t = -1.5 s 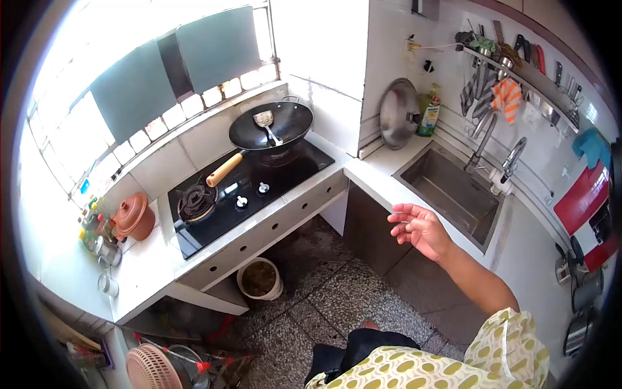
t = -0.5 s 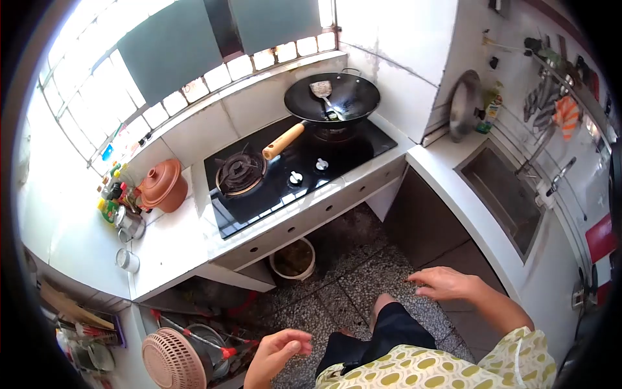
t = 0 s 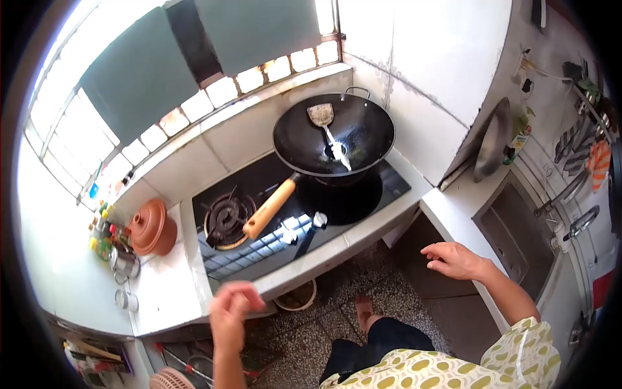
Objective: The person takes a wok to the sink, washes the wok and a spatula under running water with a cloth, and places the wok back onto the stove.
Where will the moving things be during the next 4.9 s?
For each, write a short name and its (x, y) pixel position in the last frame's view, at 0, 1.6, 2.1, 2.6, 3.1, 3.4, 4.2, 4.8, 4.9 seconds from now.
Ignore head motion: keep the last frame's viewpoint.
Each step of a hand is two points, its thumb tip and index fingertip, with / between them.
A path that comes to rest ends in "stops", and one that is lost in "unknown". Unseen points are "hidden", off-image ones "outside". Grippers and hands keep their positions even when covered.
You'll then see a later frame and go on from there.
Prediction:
black wok with wooden handle: (333, 136) hidden (525, 237) (530, 230) (526, 230) (524, 231) (526, 228) stops
metal spatula: (329, 135) (329, 135) (329, 135) (329, 135) (525, 226) (572, 244) (552, 239) (533, 226) (548, 233)

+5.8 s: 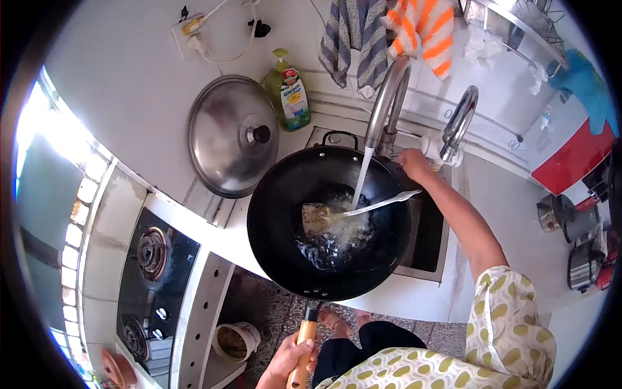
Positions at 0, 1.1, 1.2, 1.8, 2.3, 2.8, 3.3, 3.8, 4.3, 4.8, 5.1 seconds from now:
black wok with wooden handle: (328, 223) (307, 270) (300, 293) outside (237, 387) (216, 381) (215, 381) (228, 383) outside (350, 306) (380, 255)
metal spatula: (355, 211) (414, 246) (392, 274) (272, 381) (264, 374) (255, 375) (247, 377) (238, 378) (286, 373) (406, 291) (460, 250)
left hand: (314, 340)/(319, 339) (339, 384)/(338, 372) outside outside outside outside outside outside outside outside (338, 375)/(340, 367)
right hand: (400, 160)/(403, 162) (431, 211)/(422, 203) (413, 256)/(406, 248) outside/(284, 385) (267, 379)/(267, 376) (220, 379)/(221, 377) (219, 380)/(219, 378) (241, 384)/(241, 382) outside (455, 331)/(457, 322) (483, 289)/(485, 283)

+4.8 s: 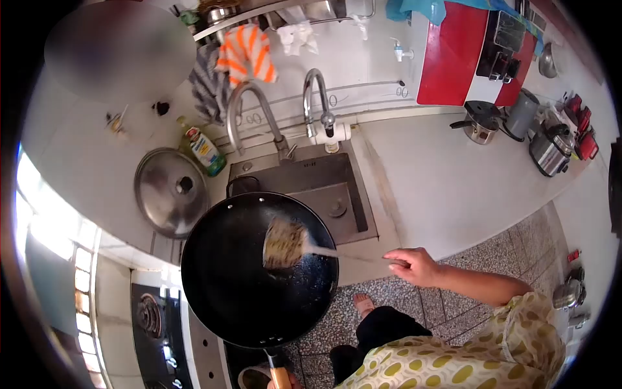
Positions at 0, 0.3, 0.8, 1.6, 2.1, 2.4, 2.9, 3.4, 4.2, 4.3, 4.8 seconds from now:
black wok with wooden handle: (259, 269) (268, 233) (264, 211) (258, 206) (259, 207) (258, 205) (260, 208) stops
metal spatula: (326, 252) (379, 201) (395, 196) (393, 190) stops
orange and white striped cloth: (247, 54) (247, 54) (247, 54) (247, 54) (247, 54) (247, 54) (247, 54) (263, 90) (305, 179) (304, 190) (280, 226)
left hand: (287, 385)/(291, 379) (285, 339)/(292, 336) (274, 299)/(278, 298) (249, 286)/(253, 286) (243, 285)/(248, 285) (246, 280)/(251, 280) (242, 279)/(254, 280) unknown
right hand: (392, 267)/(387, 258) (418, 222)/(418, 216) (427, 214)/(425, 207) (294, 151)/(296, 149) (295, 156)/(297, 156) (292, 158)/(291, 149) (263, 86)/(263, 78) unknown

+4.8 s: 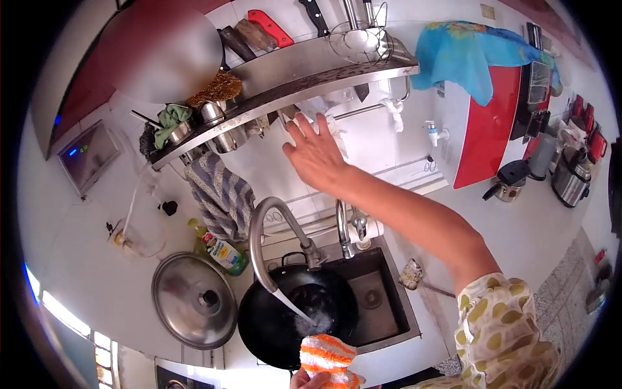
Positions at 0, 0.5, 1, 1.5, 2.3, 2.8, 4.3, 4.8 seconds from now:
orange and white striped cloth: (328, 361) (329, 362) (322, 323) (360, 299) (370, 282) (309, 319) (255, 293) (301, 327)
brushed steel gooseneck faucet: (268, 212) (268, 212) (268, 212) (272, 215) (302, 215) (260, 241) stops
crumpled white rag: (330, 134) (391, 111) (379, 120) stops
left hand: (323, 374)/(321, 364) (327, 366)/(328, 358) (321, 333)/(321, 325) (283, 277)/(282, 267) (340, 256)/(332, 251) (260, 303)/(253, 287) outside outside
right hand: (303, 154)/(296, 145) (367, 180)/(350, 160) (328, 313)/(327, 306) (367, 283)/(365, 281) (371, 279)/(371, 276) (311, 319)/(308, 302) (267, 304)/(260, 292) (315, 329)/(308, 323)

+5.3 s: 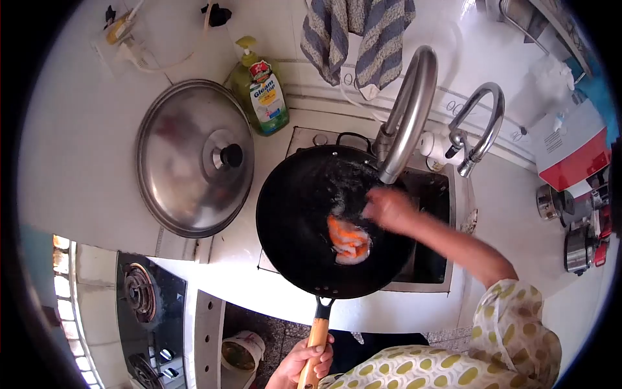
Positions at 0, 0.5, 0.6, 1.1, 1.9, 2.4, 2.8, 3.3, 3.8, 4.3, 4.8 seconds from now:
black wok with wooden handle: (336, 222) (336, 221) (335, 222) (336, 221) (336, 223) (336, 221) (336, 222) (335, 222) (335, 222) (321, 204) (327, 182)
orange and white striped cloth: (348, 240) (285, 235) (268, 223) (356, 177) (304, 201) (348, 241) (368, 194) (294, 164) (372, 265) (415, 213) (426, 216)
left hand: (320, 349)/(331, 341) (322, 349)/(332, 341) (323, 348)/(331, 339) (321, 348)/(331, 341) (321, 348)/(328, 339) (322, 349)/(331, 340) (320, 348)/(329, 339) (324, 345)/(330, 339) (327, 337)/(330, 332) (331, 344)/(325, 337) (345, 342)/(330, 336)
right hand: (368, 213)/(366, 198) (283, 242)/(289, 240) (269, 238)/(272, 232) (364, 196)/(359, 185) (304, 216)/(304, 207) (359, 258)/(350, 254) (377, 209)/(363, 194) (280, 186)/(281, 178) (374, 277)/(379, 270) (419, 224)/(416, 215) (422, 228)/(418, 221)

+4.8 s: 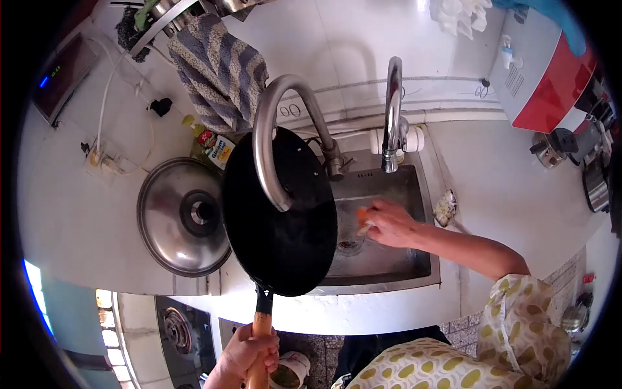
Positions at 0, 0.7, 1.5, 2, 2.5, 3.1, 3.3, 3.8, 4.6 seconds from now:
black wok with wooden handle: (280, 211) (290, 243) (284, 246) (285, 247) (289, 245) (288, 247) (289, 248) (286, 246) (283, 248)
orange and white striped cloth: (365, 220) (329, 250) (287, 268) (314, 218) (231, 230) (280, 250) (285, 294) (290, 220) (225, 265)
left hand: (279, 340)/(272, 336) (296, 345)/(305, 341) (299, 344)/(309, 339) (291, 342)/(305, 339) stops
right hand: (371, 231)/(367, 225) (355, 172)/(352, 163) (319, 269)/(304, 263) (353, 221)/(333, 214) (257, 242)/(249, 227) (300, 256)/(295, 245) (329, 293)/(306, 295) (313, 228)/(303, 214) (244, 263)/(249, 257)

